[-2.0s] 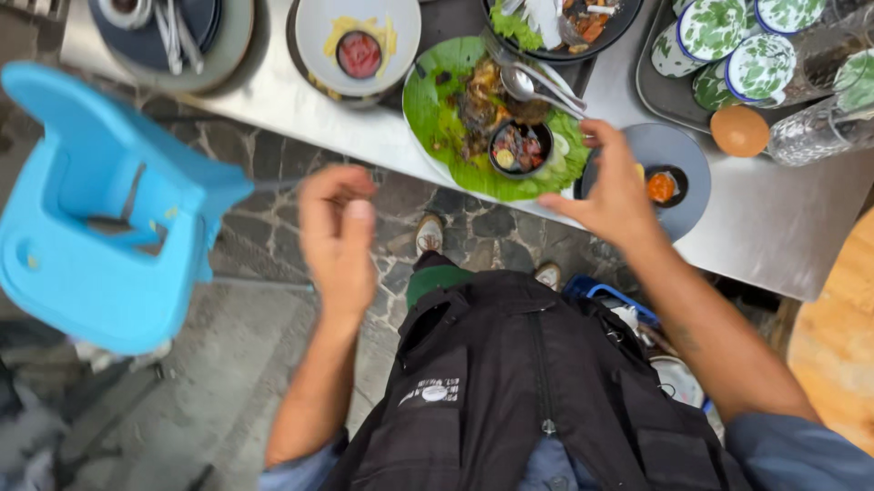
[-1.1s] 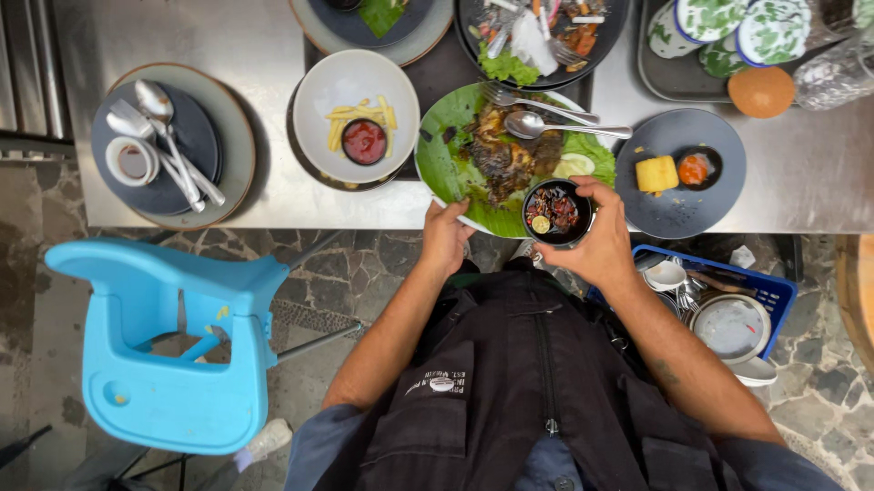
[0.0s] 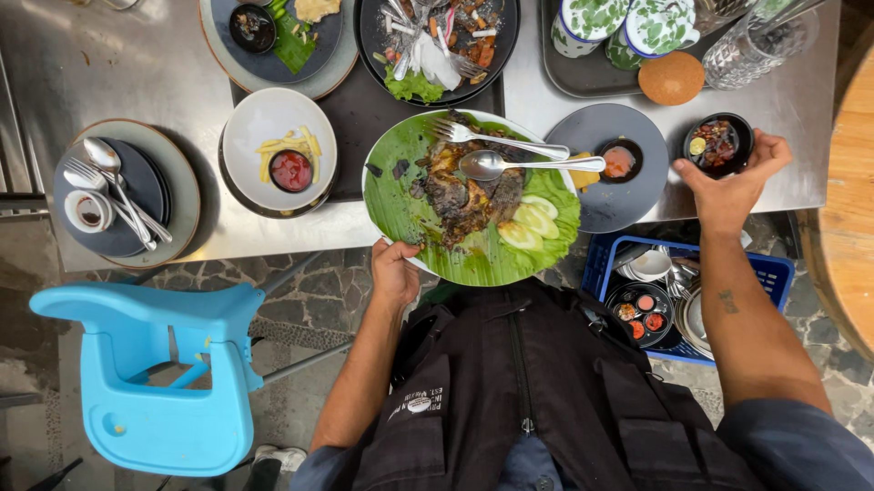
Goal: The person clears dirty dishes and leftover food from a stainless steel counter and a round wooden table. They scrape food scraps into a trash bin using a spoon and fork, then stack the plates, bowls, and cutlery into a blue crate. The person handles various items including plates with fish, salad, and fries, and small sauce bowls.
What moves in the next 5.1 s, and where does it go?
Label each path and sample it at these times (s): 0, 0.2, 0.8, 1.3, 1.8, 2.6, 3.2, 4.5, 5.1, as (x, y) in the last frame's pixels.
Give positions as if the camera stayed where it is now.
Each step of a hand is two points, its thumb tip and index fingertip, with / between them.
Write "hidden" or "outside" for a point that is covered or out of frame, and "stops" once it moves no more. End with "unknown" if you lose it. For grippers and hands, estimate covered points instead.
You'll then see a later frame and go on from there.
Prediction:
white oval plate: (470, 198) (472, 204) (572, 334) (617, 435) outside outside outside outside (589, 349)
fish leftovers on banana leaf: (467, 199) (467, 206) (573, 336) (622, 440) outside outside outside hidden hidden
small black bowl of sambal with lime: (717, 146) (353, 201) stops
steel fork and spoon pair: (503, 151) (509, 161) (651, 342) (690, 469) outside outside outside outside outside
left hand: (411, 249)/(413, 227) (408, 253)/(412, 228) (483, 315)/(506, 288) (542, 385)/(565, 368) (577, 447)/(599, 435) (759, 382)/(772, 369) outside outside (559, 402)/(560, 379)
right hand: (684, 168)/(762, 142) (693, 165)/(738, 140) (681, 402)/(703, 375) outside outside outside outside outside outside

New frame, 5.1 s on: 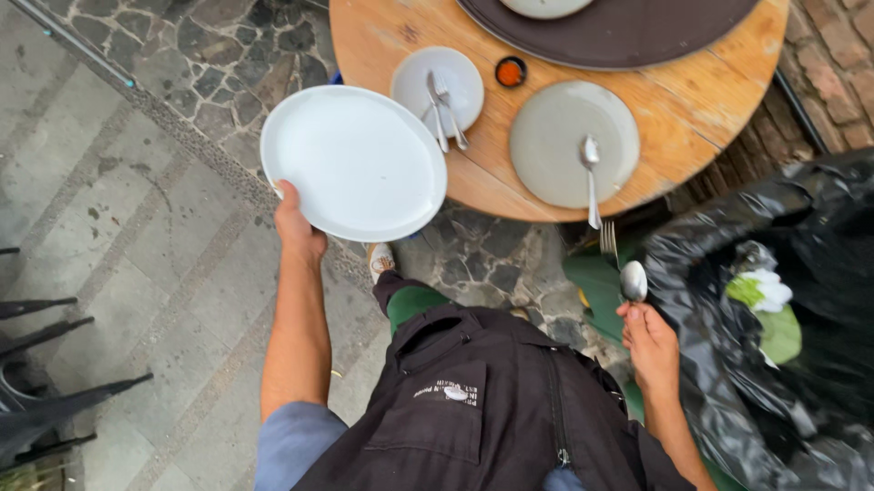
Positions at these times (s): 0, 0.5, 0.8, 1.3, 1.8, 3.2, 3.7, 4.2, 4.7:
white oval plate: (354, 162) (412, 66) (431, 56) (423, 43) (458, 25) stops
steel fork and spoon pair: (627, 273) (612, 275) (593, 292) (562, 212) (531, 137) stops
grey brown-rimmed plate with rice and carrot scraps: outside outside outside outside outside (637, 99) (748, 255) outside outside
steel fork and spoon pair: outside outside outside outside outside (653, 68) (742, 215) (841, 330) (797, 366)
left hand: (286, 180)/(310, 173) (357, 17)/(375, 38) (381, 8)/(392, 29) (369, 18)/(364, 19) (504, 19)/(506, 1) (544, 164)/(558, 135) (613, 253)/(638, 234) (763, 322)/(788, 309) (795, 311)/(824, 296)
right hand: (635, 309)/(621, 313) (598, 307)/(586, 306) (578, 324)/(566, 321) (561, 246)/(570, 235) (528, 194)/(530, 163) (664, 106)/(671, 107) (762, 242)/(775, 240) (834, 360)/(814, 367) (810, 379)/(776, 390)

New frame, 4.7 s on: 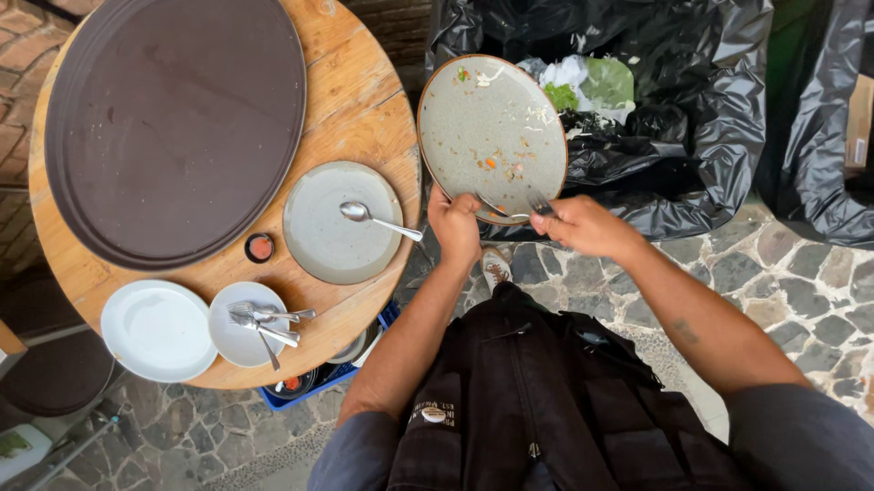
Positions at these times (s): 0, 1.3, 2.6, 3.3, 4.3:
grey brown-rimmed plate with rice and carrot scraps: (492, 139) (497, 143) (385, 245) (378, 272) (405, 199)
steel fork and spoon pair: (526, 207) (597, 127) (469, 198) (395, 180) (367, 216)
steel spoon: (376, 218) (376, 218) hidden (380, 186) (357, 220)
left hand: (470, 200)/(465, 174) (454, 168)/(460, 182) (306, 338)/(316, 315) (314, 336)/(323, 319) (373, 257)/(380, 260)
right hand: (541, 202)/(552, 219) (583, 147)/(583, 165) (487, 212)/(498, 223) (425, 198)/(431, 184) (407, 219)/(397, 199)

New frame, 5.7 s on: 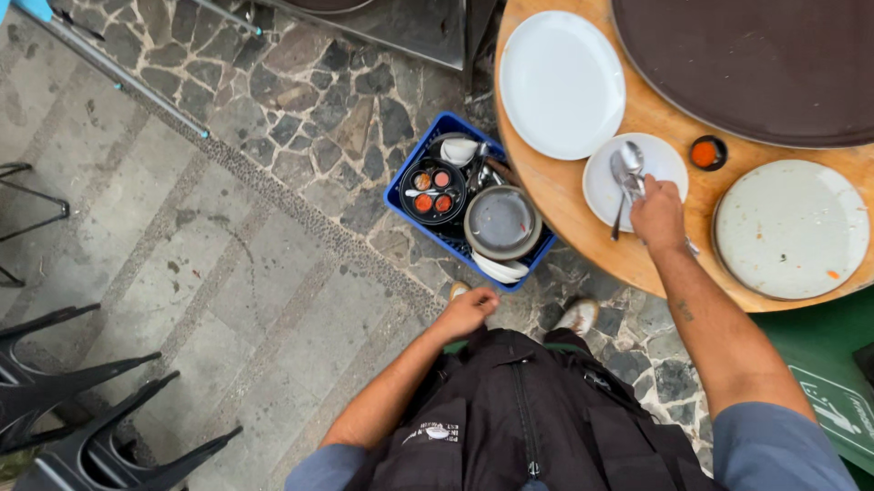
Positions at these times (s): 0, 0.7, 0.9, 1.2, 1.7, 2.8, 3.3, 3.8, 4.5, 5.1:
steel fork and spoon pair: (634, 175) (523, 218) (523, 218) hidden hidden hidden hidden hidden hidden hidden
steel spoon: (630, 175) (527, 220) (527, 220) hidden hidden hidden hidden hidden hidden hidden
black bowl of scraps and cutlery: hidden hidden hidden hidden hidden outside outside outside outside (289, 31)
left hand: (497, 305)/(496, 300) (330, 330)/(335, 330) (286, 343)/(291, 340) (240, 291)/(246, 294) (176, 239)/(185, 241) (189, 85)/(202, 72) (212, 15)/(223, 8) outside outside outside
right hand: (638, 202)/(647, 177) (532, 273)/(530, 267) (466, 298)/(465, 288) (398, 255)/(400, 243) (320, 162)/(318, 162) outside outside (292, 10)/outside (298, 45)/(303, 28) (293, 97)/(307, 79)

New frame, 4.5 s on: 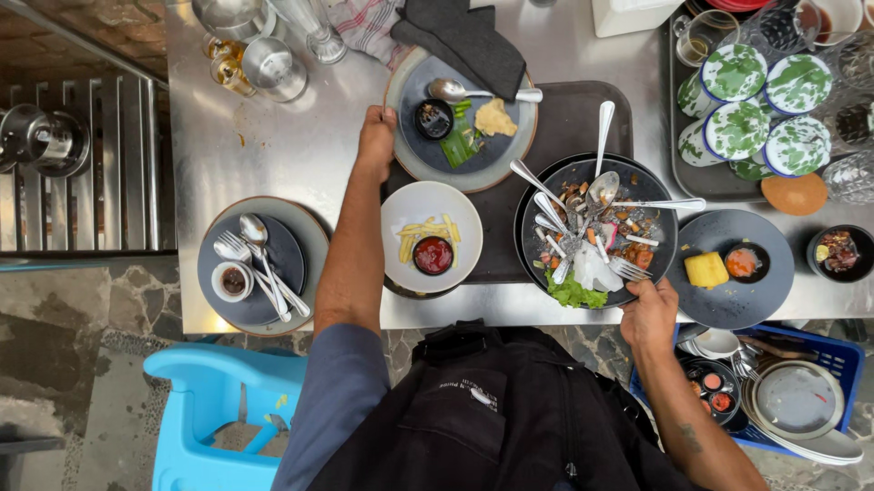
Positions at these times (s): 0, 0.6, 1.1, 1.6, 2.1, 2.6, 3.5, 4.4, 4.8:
black bowl of scraps and cutlery: (597, 229) (689, 297) outside outside outside outside outside outside outside
large grey brown-rimmed plate: (460, 119) (587, 117) (725, 273) (787, 367) (826, 398) outside outside outside outside
blue-grey plate: (459, 116) (584, 114) (730, 271) (791, 364) (833, 400) outside outside outside outside
small black bowl of dark sauce: (433, 119) (549, 101) (713, 254) (778, 347) (796, 376) (828, 376) outside outside outside
steel spoon: (467, 91) (616, 98) (766, 275) (828, 374) (870, 409) outside outside outside outside
leaf, greens and cracker scraps: (471, 134) (579, 142) (707, 297) (770, 383) (816, 418) outside outside outside outside
left hand: (389, 110)/(395, 115) (489, 62)/(501, 68) (640, 161)/(650, 167) (710, 251)/(721, 256) (706, 283)/(712, 288) (702, 295)/(713, 290) (738, 338)/(751, 332) (833, 321)/(850, 321) outside
right hand: (634, 284)/(635, 264) (686, 357)/(697, 330) outside outside outside outside outside outside outside

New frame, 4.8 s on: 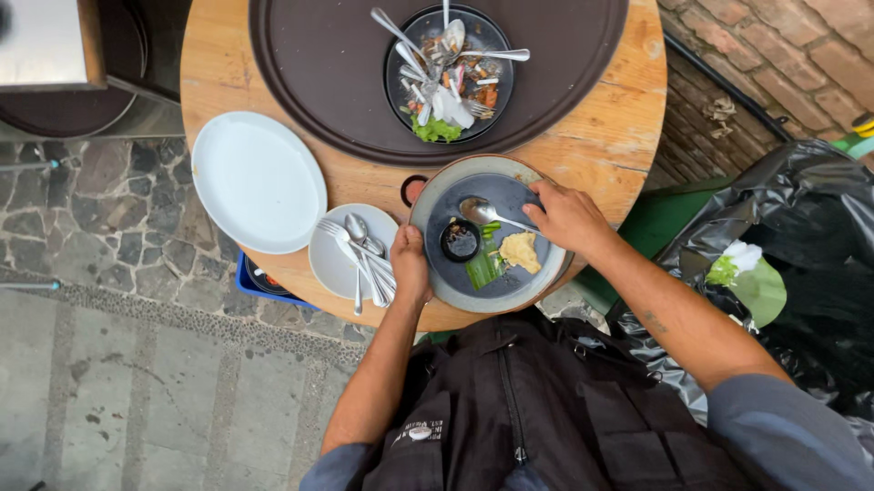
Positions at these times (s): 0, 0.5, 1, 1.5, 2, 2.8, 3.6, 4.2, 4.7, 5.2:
large grey brown-rimmed plate: (489, 235) (501, 237) (500, 241) (496, 224) (502, 210) stops
blue-grey plate: (489, 235) (530, 216) (616, 123) (573, 174) (538, 205) (536, 230) (564, 228) (749, 228) (733, 227) (585, 127)
small black bowl of dark sauce: (460, 240) (504, 213) (589, 110) (548, 163) (514, 196) (426, 183) (433, 181) stops
steel spoon: (498, 217) (552, 204) (642, 127) (597, 176) (561, 201) (557, 227) (588, 223) (755, 288) (790, 296) (767, 279)
leaf, greens and cracker scraps: (497, 256) (536, 241) (605, 153) (567, 203) (537, 232) (533, 249) (558, 250) (737, 246) hidden hidden
left hand: (411, 224)/(426, 226) (437, 214)/(449, 209) (434, 232)/(444, 227) (436, 219)/(432, 210) (474, 223)/(466, 195) (438, 200)/(414, 160) (513, 246)/(521, 222) (703, 217)/(703, 201) (709, 206)/(687, 196) (552, 117)/(550, 119)
right hand: (528, 203)/(533, 186) (582, 193)/(580, 187) (674, 125)/(672, 123) (627, 173)/(625, 170) (588, 196)/(585, 193) (583, 223)/(582, 220) (625, 227)/(625, 216) (774, 332)/(764, 318) (792, 327)/(777, 321) (776, 318)/(757, 310)

